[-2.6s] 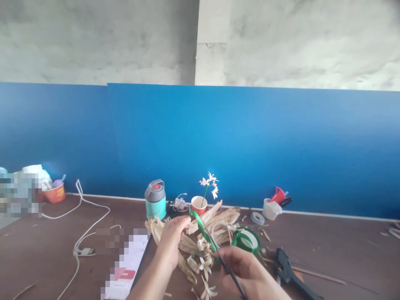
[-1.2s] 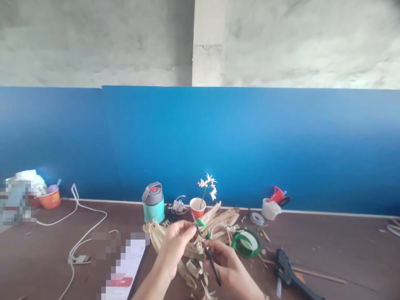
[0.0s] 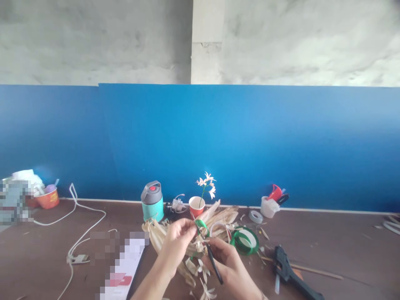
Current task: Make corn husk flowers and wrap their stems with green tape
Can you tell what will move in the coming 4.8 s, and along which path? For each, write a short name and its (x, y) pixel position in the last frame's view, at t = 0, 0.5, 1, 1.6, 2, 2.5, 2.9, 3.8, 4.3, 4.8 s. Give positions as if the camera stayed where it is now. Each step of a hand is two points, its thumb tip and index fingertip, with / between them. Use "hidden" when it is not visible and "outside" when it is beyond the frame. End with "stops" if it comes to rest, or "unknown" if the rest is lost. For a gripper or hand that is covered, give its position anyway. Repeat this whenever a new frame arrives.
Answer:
left hand: (200, 225)/(199, 229) (199, 225)/(198, 230) (197, 225)/(196, 225) (194, 228)/(195, 230) (197, 227)/(196, 230) (196, 229)/(196, 231) (196, 231)/(196, 233) (198, 232)/(197, 235) stops
right hand: (199, 264)/(198, 247) (200, 261)/(201, 249) (203, 256)/(202, 245) (202, 260)/(200, 247) (198, 262)/(199, 246) (202, 260)/(203, 249) (200, 264)/(202, 251) stops

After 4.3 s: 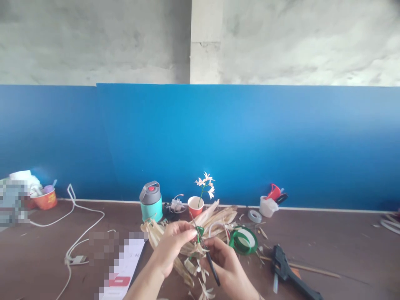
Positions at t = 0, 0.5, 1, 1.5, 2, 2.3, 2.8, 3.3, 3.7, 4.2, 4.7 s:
black-handled scissors: (208, 253) (209, 253) (209, 254) (209, 254) (209, 256) (209, 255) (223, 248) (223, 261) (231, 270) stops
green ribbon tape: (200, 232) (200, 233) (201, 239) (202, 240) (204, 239) (204, 244) (217, 277) (221, 283) stops
corn husk flower: (198, 249) (197, 249) (198, 252) (198, 254) (198, 254) (198, 254) (198, 246) (202, 243) (198, 245) (211, 216) (206, 218)
left hand: (197, 231)/(195, 236) (198, 233)/(196, 237) (197, 234)/(196, 237) (199, 236)/(198, 238) (199, 237)/(198, 240) (200, 237)/(198, 240) (196, 228)/(196, 225) (197, 226)/(196, 230) (198, 226)/(202, 225) (207, 231)/(205, 221) (206, 233)/(205, 234)
right hand: (196, 265)/(202, 250) (199, 267)/(202, 252) (201, 265)/(202, 255) (201, 266)/(202, 255) (199, 273)/(203, 256) (199, 273)/(203, 256) (230, 256)/(228, 251) (235, 265)/(231, 258) (203, 232)/(196, 227) (208, 220)/(210, 231) (202, 228)/(200, 225)

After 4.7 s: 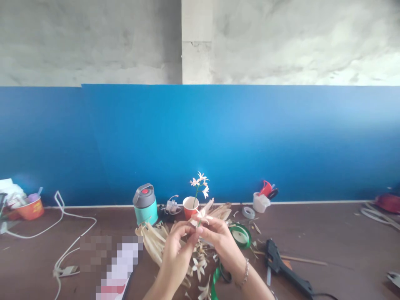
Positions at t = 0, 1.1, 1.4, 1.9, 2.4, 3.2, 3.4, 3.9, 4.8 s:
corn husk flower: (201, 218) (198, 218) (196, 216) (192, 209) (192, 215) (196, 222) (197, 221) (185, 236) (187, 234)
left hand: (201, 233)/(200, 234) (203, 236)/(201, 241) (201, 232)/(200, 241) (198, 230)/(196, 238) (201, 232)/(198, 241) (200, 235)/(199, 238) (198, 236)/(198, 241) (177, 239)/(185, 237) (180, 233)/(189, 234)
right hand: (196, 228)/(195, 225) (196, 232)/(203, 234) (198, 227)/(195, 222) (209, 211)/(210, 222) (200, 221)/(195, 228) (197, 228)/(197, 232) (198, 227)/(199, 235) (199, 241)/(206, 252) (204, 248)/(203, 252)

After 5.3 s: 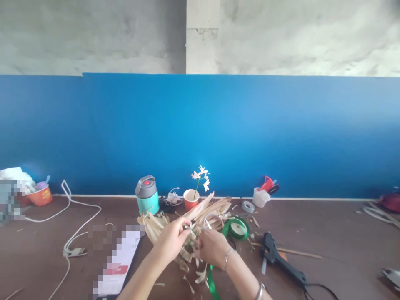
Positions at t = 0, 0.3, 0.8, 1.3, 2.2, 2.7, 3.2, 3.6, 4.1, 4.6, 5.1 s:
corn husk flower: (189, 227) (189, 226) (190, 220) (192, 222) (191, 219) (187, 212) (189, 211) (187, 210) stops
corn husk flower: (196, 253) (198, 244) (202, 232) (204, 226) (197, 239) (197, 239) (197, 239) (197, 239) (195, 239) (194, 241) (192, 242)
left hand: (188, 229)/(191, 226) (184, 227)/(192, 226) (189, 218)/(194, 223) (191, 221)/(193, 229) (193, 224)/(194, 228) (186, 216)/(186, 219) (190, 217)/(189, 221) (189, 213)/(191, 215) (186, 210)/(190, 213) (186, 212)/(188, 213) (189, 216)/(187, 218)
right hand: (200, 251)/(200, 253) (204, 241)/(205, 249) (202, 224)/(206, 234) (204, 217)/(208, 228) (206, 209)/(202, 221) (205, 240)/(208, 246) (207, 244)/(202, 246) (206, 254)/(200, 252) (206, 255)/(200, 249) (204, 252)/(200, 251) (203, 249)/(200, 248)

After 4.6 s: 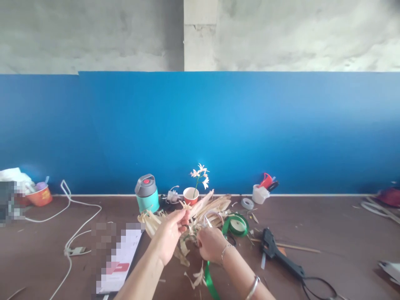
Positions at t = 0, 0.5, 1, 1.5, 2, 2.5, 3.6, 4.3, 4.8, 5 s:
corn husk flower: (186, 206) (185, 209) (186, 209) (192, 211) (195, 220) (183, 206) (185, 213) (189, 219) (193, 220) (194, 220)
left hand: (186, 210)/(188, 211) (189, 214)/(187, 216) (185, 210)/(190, 210) (192, 214)/(193, 217) (199, 221)/(194, 228) (184, 211)/(186, 213) (187, 216)/(186, 224) (188, 223)/(190, 226) (191, 225)/(194, 228) (192, 225)/(194, 228)
right hand: (204, 249)/(201, 248) (204, 246)/(200, 245) (189, 224)/(193, 226) (197, 215)/(195, 216) (202, 220)/(196, 222) (187, 226)/(188, 231) (188, 223)/(189, 233) (213, 210)/(213, 212) (205, 221)/(202, 224) (204, 221)/(201, 226)

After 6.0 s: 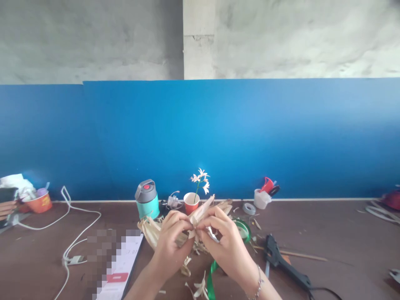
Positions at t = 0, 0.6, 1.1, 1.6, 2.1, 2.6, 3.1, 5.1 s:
left hand: (192, 233)/(196, 236) (192, 231)/(194, 235) (191, 228)/(195, 231) (195, 223)/(195, 230) (200, 228)/(198, 229) (200, 226)/(198, 224) (193, 229)/(194, 230) (200, 230)/(199, 234)
right hand: (202, 229)/(197, 233) (203, 229)/(197, 232) (203, 230)/(193, 229) (205, 230)/(198, 217) (205, 225)/(199, 225) (206, 224)/(200, 226) (205, 228)/(196, 228) (272, 226)/(268, 232)

